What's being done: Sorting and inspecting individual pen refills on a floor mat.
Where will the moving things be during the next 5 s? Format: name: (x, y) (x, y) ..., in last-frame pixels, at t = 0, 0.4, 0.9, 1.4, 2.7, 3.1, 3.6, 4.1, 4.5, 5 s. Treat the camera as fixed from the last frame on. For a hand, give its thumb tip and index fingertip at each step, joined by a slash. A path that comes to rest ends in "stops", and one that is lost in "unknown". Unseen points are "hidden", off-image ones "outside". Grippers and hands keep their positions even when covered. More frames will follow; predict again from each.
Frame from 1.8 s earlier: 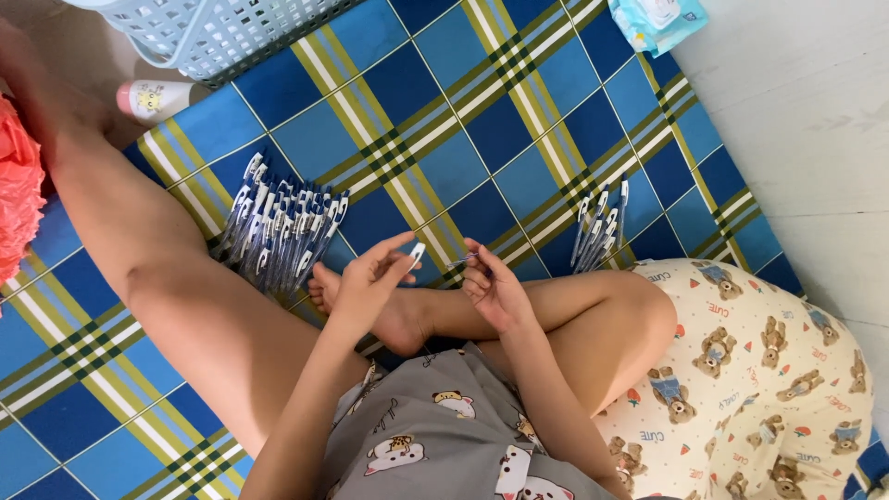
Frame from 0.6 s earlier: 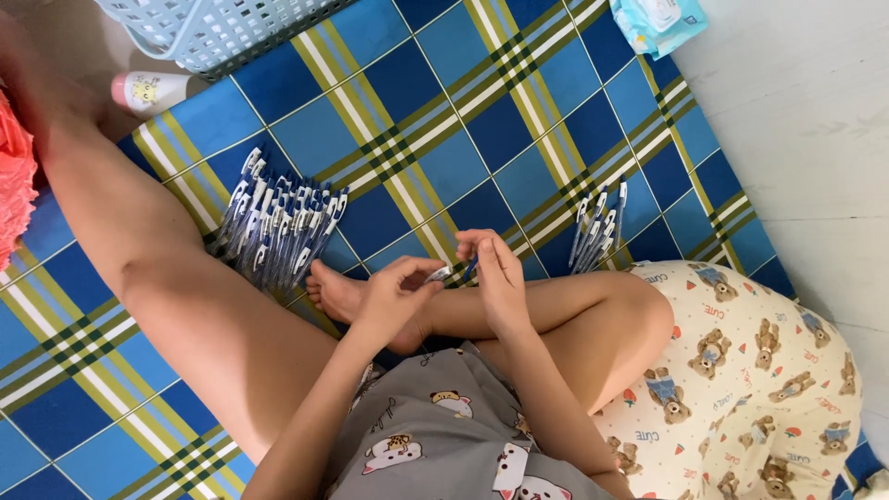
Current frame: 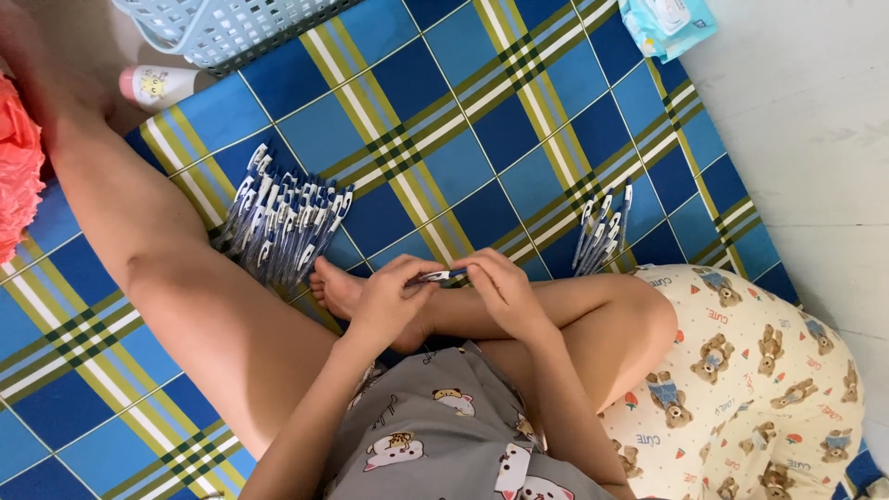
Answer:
clear pen with white clip: (433, 278) (434, 278) (262, 206) hidden hidden hidden hidden hidden hidden hidden
clear pen with white clip: hidden hidden hidden (481, 243) (429, 263) (432, 266) (418, 243) (405, 223) (392, 227) (409, 263)
blue pen refill: hidden hidden hidden hidden (485, 239) (493, 240) (472, 260) (464, 243) (466, 235) (478, 250)
left hand: (437, 285)/(446, 265) (428, 288)/(439, 274) (267, 198)/(263, 187) (413, 258)/(409, 234) (436, 269)/(439, 254) (440, 271)/(445, 256) (437, 250)/(443, 250) (421, 219)/(424, 225) (397, 226)/(402, 216) (404, 252)/(412, 226)
right hand: (472, 264)/(451, 267) (460, 259)/(460, 303) (575, 209)/(596, 215) (499, 224)/(500, 202) (513, 223)/(506, 223) (513, 233)/(505, 230) (477, 240)/(458, 242) (471, 244)/(467, 239) (492, 230)/(481, 229) (493, 228)/(482, 239)

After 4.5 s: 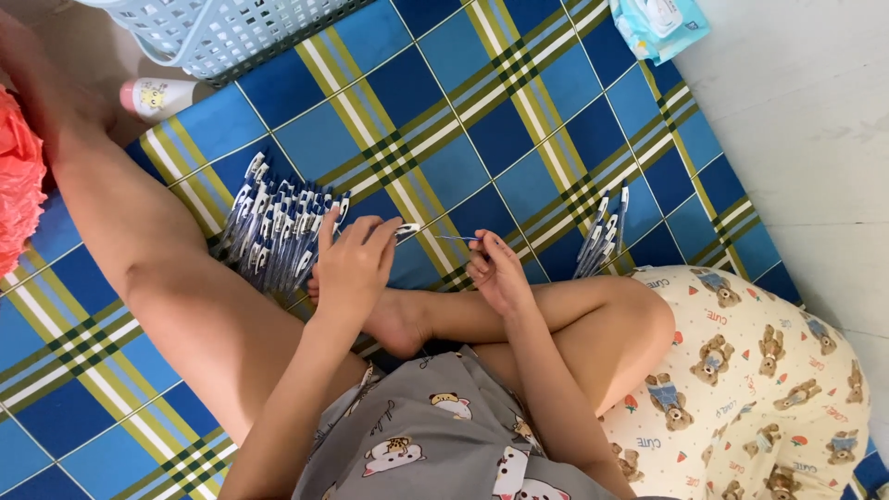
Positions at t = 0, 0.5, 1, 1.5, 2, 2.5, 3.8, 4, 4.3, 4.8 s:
clear pen with white clip: (388, 232) (405, 268) (418, 263) (420, 269) (443, 274) (435, 275) (263, 222) hidden hidden hidden
clear pen with white clip: hidden hidden hidden hidden hidden hidden (613, 184) (523, 214) (435, 265) (426, 270)
blue pen refill: (463, 239) (475, 254) (478, 240) (463, 246) (470, 256) hidden hidden hidden hidden hidden
left hand: (392, 231)/(397, 222) (399, 257)/(408, 232) (426, 271)/(427, 252) (429, 275)/(431, 255) (449, 286)/(449, 263) (441, 286)/(442, 264) (275, 212)/(256, 195) (363, 236)/(359, 213) (441, 277)/(446, 247) (430, 278)/(432, 260)
right hand: (488, 234)/(477, 233) (489, 232)/(479, 243) (523, 213)/(503, 228) (492, 231)/(475, 219) (488, 236)/(469, 234) (469, 256)/(459, 256) (608, 180)/(619, 170) (513, 220)/(520, 204) (438, 261)/(441, 268) (452, 248)/(443, 244)

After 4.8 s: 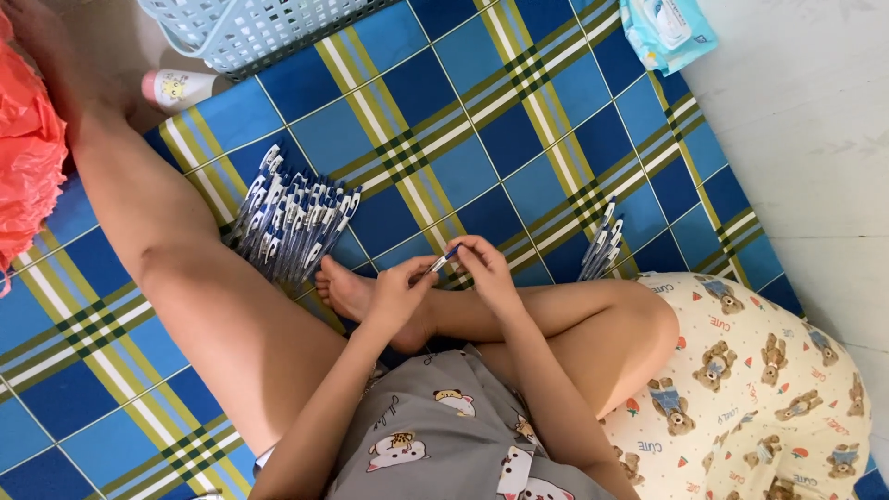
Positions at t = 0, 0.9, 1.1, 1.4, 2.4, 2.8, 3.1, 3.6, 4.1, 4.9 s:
clear pen with white clip: (433, 267) (415, 226) (392, 222) (400, 233) (422, 262) (425, 264) (427, 266) (448, 272) (439, 273) (275, 214)
blue pen refill: hidden (468, 258) (467, 250) (478, 246) (483, 236) (484, 239) (468, 244) (473, 256) hidden hidden
left hand: (436, 274)/(439, 257) (447, 236)/(443, 238) (425, 227)/(430, 227) (408, 232)/(417, 216) (434, 266)/(439, 242) (438, 270)/(445, 246) (439, 270)/(445, 246) (454, 281)/(461, 258) (442, 283)/(452, 259) (288, 212)/(280, 187)
right hand: (460, 246)/(451, 242) (473, 243)/(459, 246) (478, 250)/(474, 244) (493, 245)/(485, 241) (507, 216)/(488, 230) (500, 219)/(486, 231) (501, 235)/(479, 221) (486, 238)/(468, 237) (475, 258)/(463, 266) (600, 207)/(612, 206)

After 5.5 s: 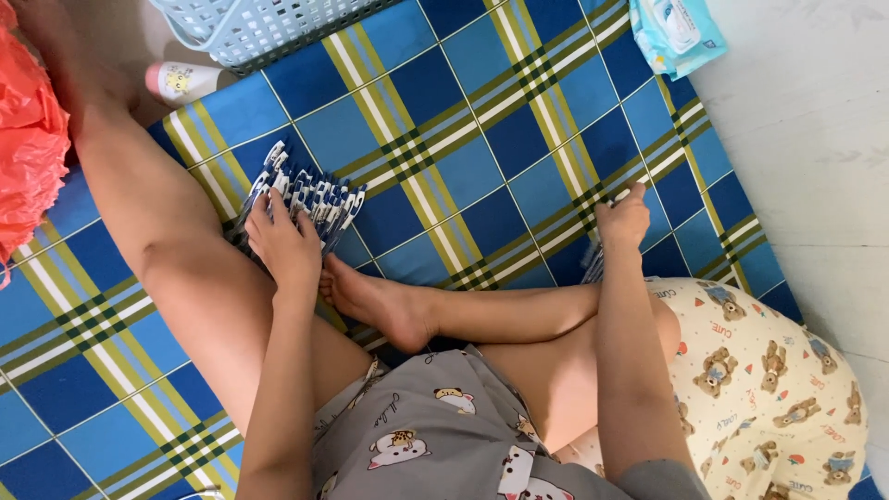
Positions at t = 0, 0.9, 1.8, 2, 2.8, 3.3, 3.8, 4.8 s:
clear pen with white clip: (611, 211) (452, 265) (419, 232) (402, 227) (419, 255) (429, 261) (431, 263) (453, 268)
blue pen refill: hidden hidden (475, 267) (473, 252) (483, 254) (489, 233) (481, 237) (470, 255)
left hand: (297, 210)/(271, 187) (453, 271)/(457, 263) (452, 235)/(452, 237) (439, 230)/(442, 231) (427, 260)/(428, 235) (434, 266)/(445, 246) (439, 269)/(450, 248) (456, 275)/(465, 258)
right hand: (603, 209)/(627, 190) (486, 234)/(475, 228) (472, 244)/(460, 248) (483, 247)/(477, 245) (495, 242)/(486, 231) (501, 223)/(517, 197) (469, 240)/(482, 206) (482, 242)/(467, 239)

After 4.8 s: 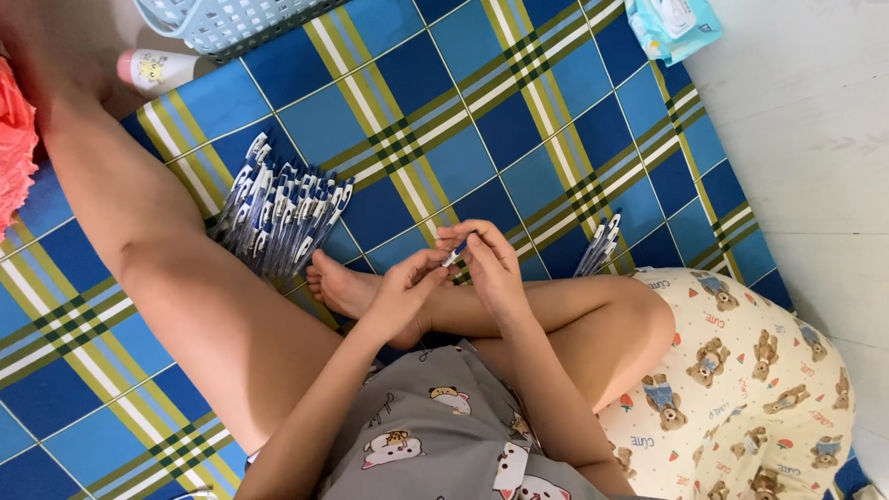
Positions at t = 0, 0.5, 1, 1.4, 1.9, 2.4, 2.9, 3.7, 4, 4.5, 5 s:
clear pen with white clip: (444, 261) (427, 270) (267, 206) hidden hidden hidden hidden hidden hidden hidden hidden
clear pen with white clip: hidden hidden hidden (594, 238) (448, 249) (431, 261) (420, 226) (409, 239) (416, 246) (420, 256) (423, 259)
blue pen refill: hidden hidden hidden hidden hidden (490, 226) (470, 257) (481, 234) (483, 233) (482, 240) (470, 243)
left hand: (447, 268)/(457, 250) (438, 272)/(447, 259) (280, 204)/(268, 192) (289, 200)/(270, 184) (458, 258)/(462, 224) (445, 263)/(451, 245) (450, 238)/(452, 240) (415, 241)/(416, 222) (413, 243)/(423, 229) (420, 250)/(439, 241) (424, 254)/(443, 246)
right hand: (473, 234)/(458, 231) (453, 249)/(464, 292) (583, 226)/(604, 228) (589, 218)/(606, 226) (466, 230)/(461, 224) (511, 212)/(503, 212) (469, 234)/(457, 243) (503, 231)/(489, 233) (508, 223)/(490, 233) (484, 221)/(480, 246) (508, 218)/(480, 217)

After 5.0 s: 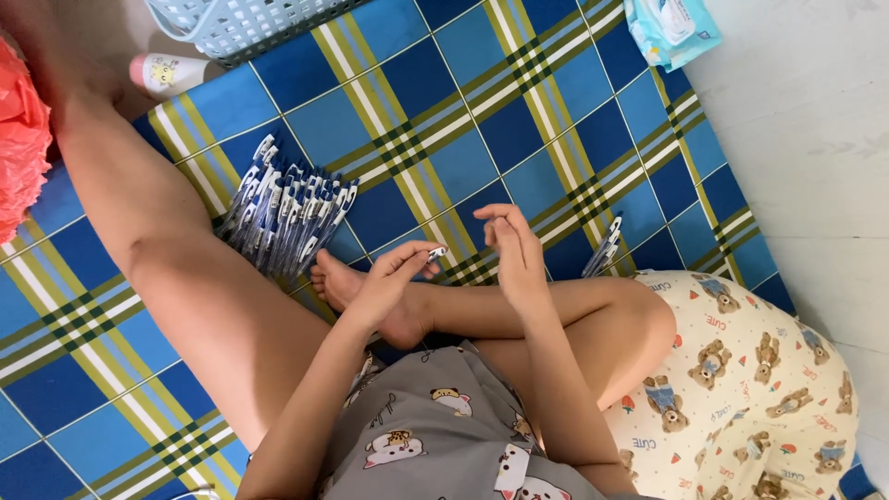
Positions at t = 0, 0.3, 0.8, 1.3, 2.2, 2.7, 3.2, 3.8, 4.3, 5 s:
clear pen with white clip: (424, 258) (436, 263) (436, 261) (435, 269) (281, 218) hidden hidden hidden hidden hidden
clear pen with white clip: hidden hidden hidden hidden (604, 245) (585, 190) (549, 181) (449, 255) (414, 235) (391, 211)
clear pen with white clip: hidden hidden hidden hidden (596, 254) (580, 184) (534, 173) (509, 194) stops
blue pen refill: hidden hidden hidden hidden hidden hidden hidden hidden (470, 249) (467, 227)
left hand: (424, 254)/(443, 246) (433, 259)/(450, 250) (432, 258)/(447, 249) (447, 272)/(454, 257) (294, 203)/(287, 191) (404, 238)/(401, 218) (413, 247)/(414, 227) (453, 263)/(452, 251) (442, 239)/(439, 236) (411, 214)/(411, 209)
right hand: (507, 217)/(480, 216) (473, 230)/(456, 234) (458, 238)/(447, 233) (450, 237)/(464, 289) (605, 218)/(640, 210) (574, 171)/(580, 174) (531, 167)/(533, 158) (483, 221)/(465, 221) (471, 229)/(455, 232) (487, 228)/(482, 226)

